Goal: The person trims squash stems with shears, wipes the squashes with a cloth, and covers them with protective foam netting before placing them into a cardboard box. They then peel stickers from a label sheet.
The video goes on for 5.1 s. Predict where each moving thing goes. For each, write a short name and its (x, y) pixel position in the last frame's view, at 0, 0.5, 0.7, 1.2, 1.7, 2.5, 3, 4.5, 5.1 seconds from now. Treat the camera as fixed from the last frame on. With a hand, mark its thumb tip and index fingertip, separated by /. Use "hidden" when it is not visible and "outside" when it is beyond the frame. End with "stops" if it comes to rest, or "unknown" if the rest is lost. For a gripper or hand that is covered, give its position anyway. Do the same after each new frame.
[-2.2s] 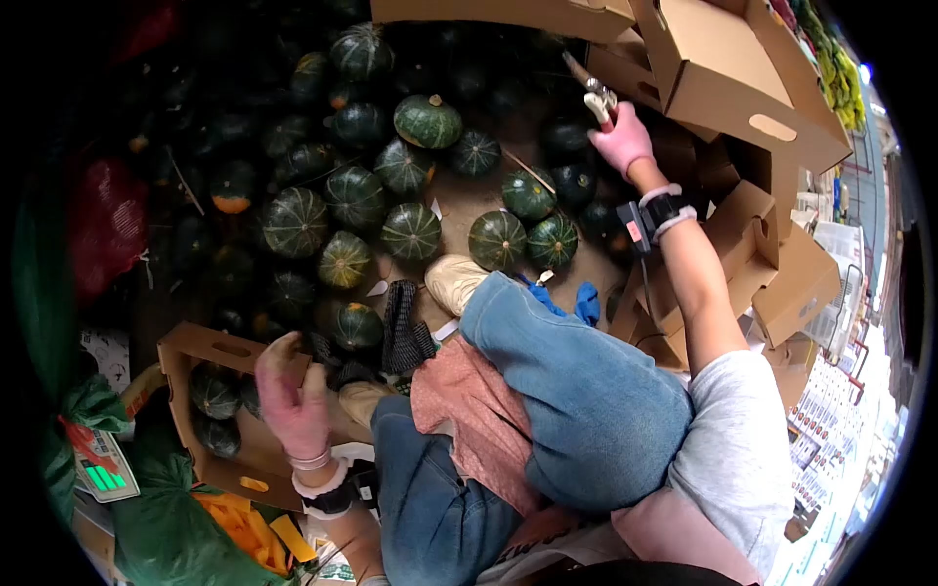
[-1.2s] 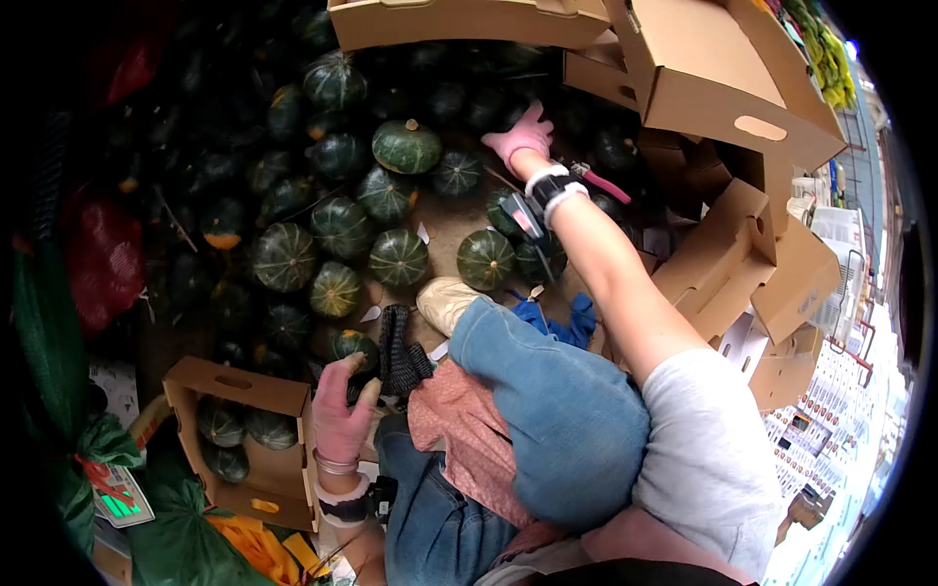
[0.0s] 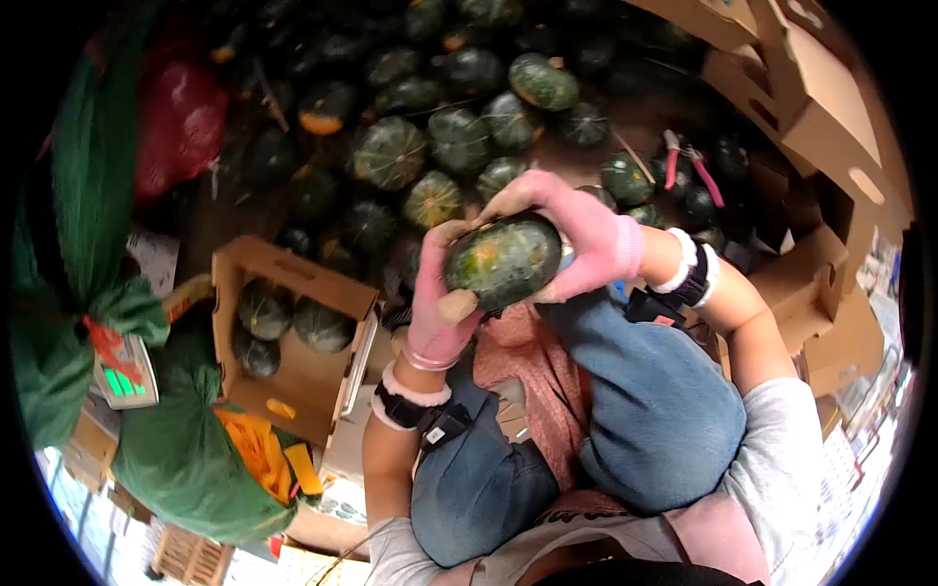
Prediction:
green squash with yellow patch: (503, 261) (500, 251) (506, 246) (619, 116) (622, 130) stops
left hand: (473, 295)/(469, 221) (457, 250)/(501, 214) (473, 263)/(493, 209) (526, 254)/(517, 211) (498, 252)/(498, 227) (465, 256)/(465, 231) (474, 256)/(474, 234) (455, 251)/(457, 237) (421, 263)/(422, 250)
right hand: (528, 286)/(504, 211) (546, 280)/(521, 207) (556, 270)/(543, 185) (621, 141)/(648, 106) (722, 183)/(719, 193) (734, 184)/(734, 175) (716, 152)/(719, 167) (725, 119)/(741, 99) (600, 17)/outside

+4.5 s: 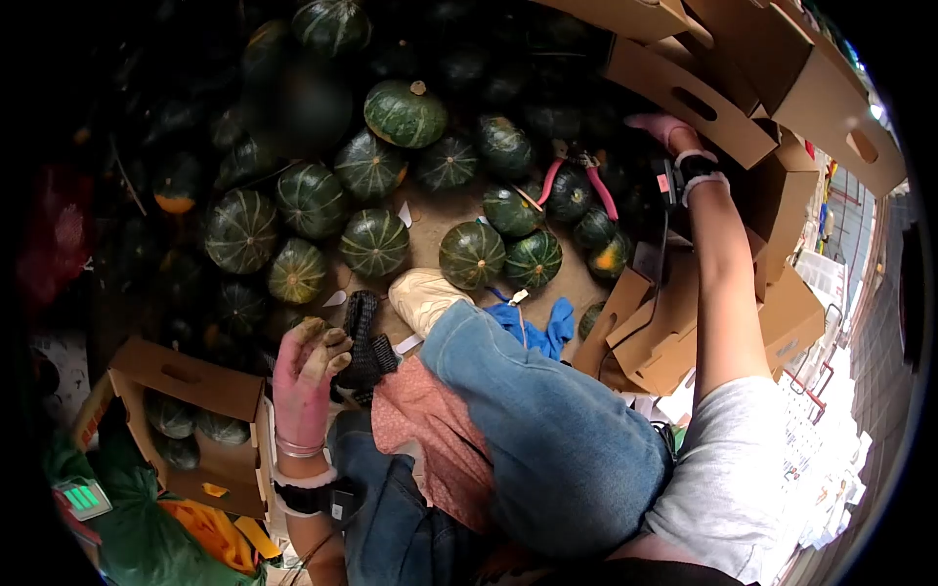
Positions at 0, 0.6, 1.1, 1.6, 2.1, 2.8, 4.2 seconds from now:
green squash with orange blotch: hidden hidden hidden (482, 49) (486, 36) (217, 502) (229, 452)
left hand: (318, 344)/(320, 322) (288, 360)/(289, 339) (285, 385)/(284, 359) (300, 376)/(302, 352) (326, 374)/(320, 335) (183, 528)/(173, 469) (245, 429)/(198, 371)
right hand: (629, 119)/(649, 94) (479, 19)/outside (460, 36)/outside (501, 34)/(499, 28) (461, 52)/(519, 16) outside (313, 490)/(246, 426)

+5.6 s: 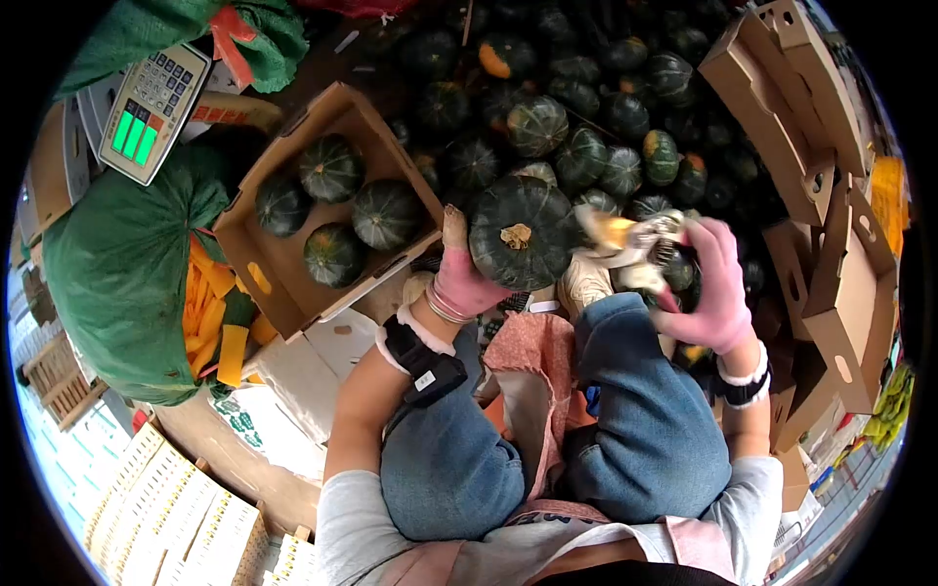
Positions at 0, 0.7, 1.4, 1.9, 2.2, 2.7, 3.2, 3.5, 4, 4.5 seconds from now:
pink-handled shears: (638, 252) (602, 232) (702, 204) (633, 223) (641, 213) (647, 205) (635, 223) (638, 223) (637, 177) (708, 115)
dark green squash: (522, 233) (515, 242) (433, 223) (282, 274) (290, 317) stops
left hand: (430, 199)/(533, 186) (466, 197)/(538, 203) (360, 219)/(419, 158) (306, 286)/(257, 249) (275, 296)/(228, 277) (279, 239)/(232, 219) (318, 222)/(265, 220) (314, 229)/(292, 215) (323, 213)/(309, 194) (359, 219)/(358, 200)
right hand: (672, 298)/(685, 224) (658, 257)/(649, 191) (687, 242)/(686, 211) (663, 251)/(665, 208) (663, 241)/(668, 198) (670, 244)/(680, 204) (662, 260)/(675, 225) (666, 257)/(677, 229) (663, 197)/(670, 185) (705, 136)/(718, 133)

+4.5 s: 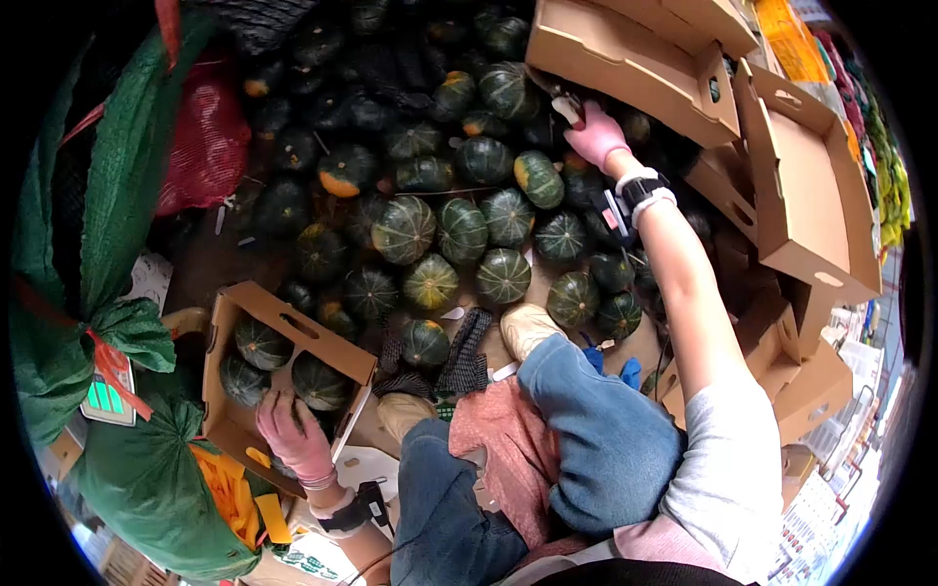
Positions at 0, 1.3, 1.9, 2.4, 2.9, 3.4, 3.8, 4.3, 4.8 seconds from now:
pink-handled shears: (564, 104) (563, 93) (461, 280) (547, 206) (514, 236) (495, 279) (480, 287) (492, 287) (492, 287)
dark green squash with orange spot: hidden hidden (391, 365) (247, 468) (242, 466) (242, 466) (260, 506) (300, 572) outside
left hand: (296, 404)/(286, 391) (349, 424)/(345, 413) (398, 393)/(370, 326) (245, 466)/(228, 472) (267, 474)/(238, 487) (249, 491)/(240, 492) (271, 454)/(223, 448) outside/(266, 558) outside
right hand: (569, 130)/(582, 116) (537, 124)/(554, 139) (460, 356)/(423, 297) (534, 259)/(537, 249) (506, 284)/(509, 267) (522, 303)/(501, 261) (517, 314)/(487, 259) (669, 301)/(680, 285) (628, 316)/(630, 309)

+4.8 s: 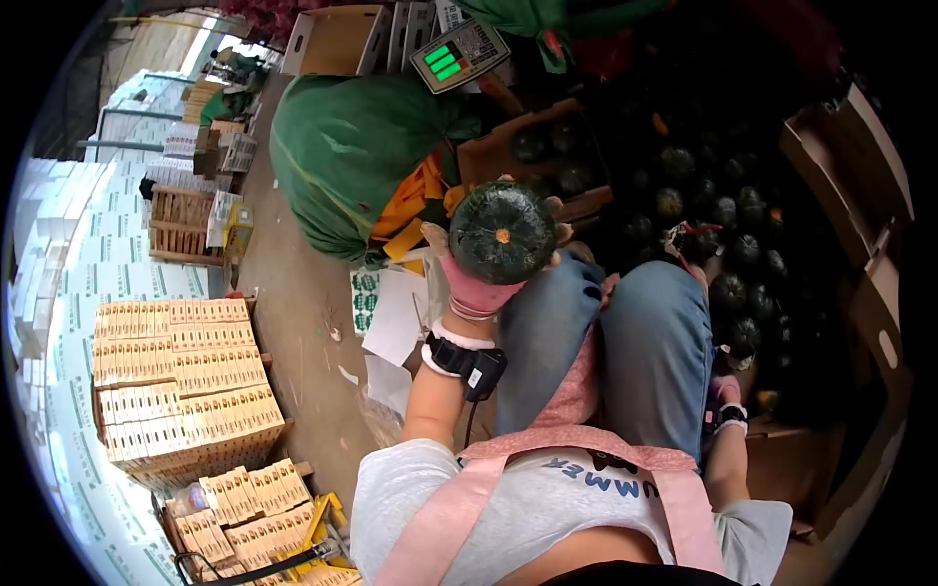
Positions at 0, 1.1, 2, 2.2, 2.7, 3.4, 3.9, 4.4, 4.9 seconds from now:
dark green squash with orange spot: (501, 233) hidden (548, 259) (545, 229) (586, 278) (603, 211) (619, 212) (599, 190) (614, 225)
blue cloth: hidden (664, 259) (647, 200) (667, 276) (651, 246) (638, 270) (660, 246) (651, 225) (688, 229)
left hand: (417, 226)/(511, 178) (536, 219)/(556, 185) (480, 253)/(539, 197) (553, 243)/(561, 191) (607, 328)/(580, 222) (630, 260)/(600, 184) (623, 269)/(638, 193) (624, 216)/(596, 171) (641, 264)/(621, 187)
right hand: (708, 385)/(712, 387) (511, 223)/(535, 229) (716, 206)/(660, 153) (562, 257)/(573, 254) (625, 141)/(615, 166) (651, 159)/(629, 168) (675, 113)/(665, 145) (664, 154)/(648, 140) (668, 112)/(657, 138)

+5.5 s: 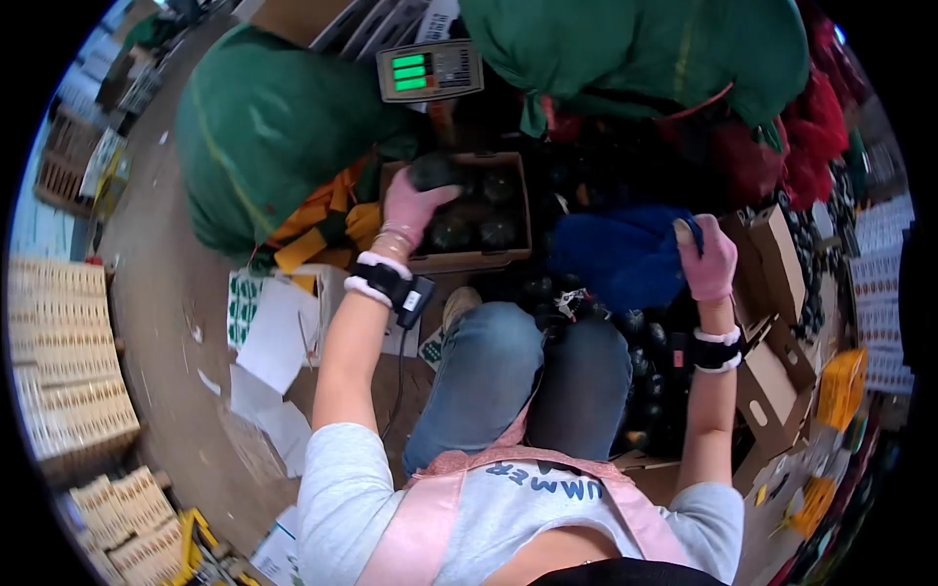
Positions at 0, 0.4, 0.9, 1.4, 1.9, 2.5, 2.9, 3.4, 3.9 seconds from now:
dark green squash with orange spot: (434, 174) (413, 197) stops
blue cloth: (619, 256) (653, 299) stops
black foam net sleeve: hidden hidden (520, 205) (437, 266) (436, 264) (438, 257) (561, 230) (464, 258) (458, 189)
left hand: (456, 190)/(436, 171) (416, 186)/(393, 188) (481, 235)/(475, 234) (428, 279)/(423, 275) (411, 265)/(418, 268) (435, 260)/(433, 250) (538, 223)/(552, 214) (445, 237)/(469, 231) (450, 169)/(443, 168)
right hand: (676, 225)/(692, 223) (686, 205)/(709, 183) (517, 234)/(535, 233) (426, 277)/(445, 263) (457, 272)/(443, 266) (448, 257)/(443, 244) (558, 245)/(560, 238) (482, 250)/(476, 261) (465, 180)/(469, 186)

